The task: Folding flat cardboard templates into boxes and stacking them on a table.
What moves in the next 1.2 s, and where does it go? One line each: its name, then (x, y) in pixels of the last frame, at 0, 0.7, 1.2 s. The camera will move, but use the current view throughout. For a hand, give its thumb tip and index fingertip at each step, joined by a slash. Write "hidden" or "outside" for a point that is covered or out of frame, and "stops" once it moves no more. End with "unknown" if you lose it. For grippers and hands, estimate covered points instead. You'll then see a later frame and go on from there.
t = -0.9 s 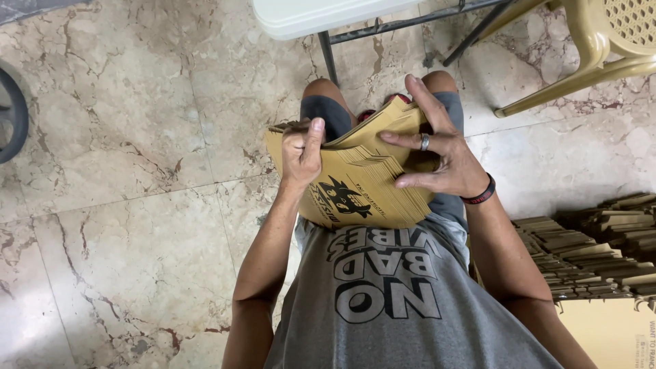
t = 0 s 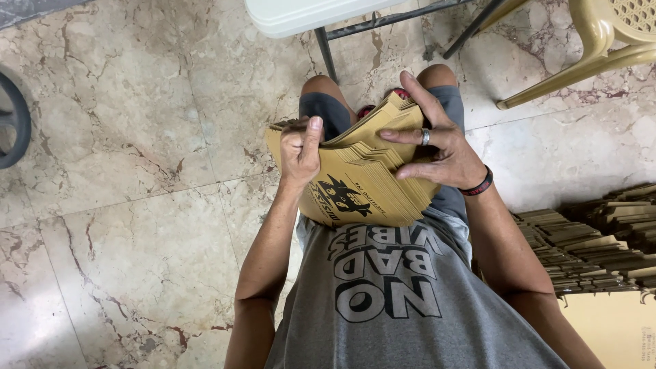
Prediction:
right hand: (392, 170)/(385, 134) (389, 186)/(378, 145) (390, 152)/(381, 136)

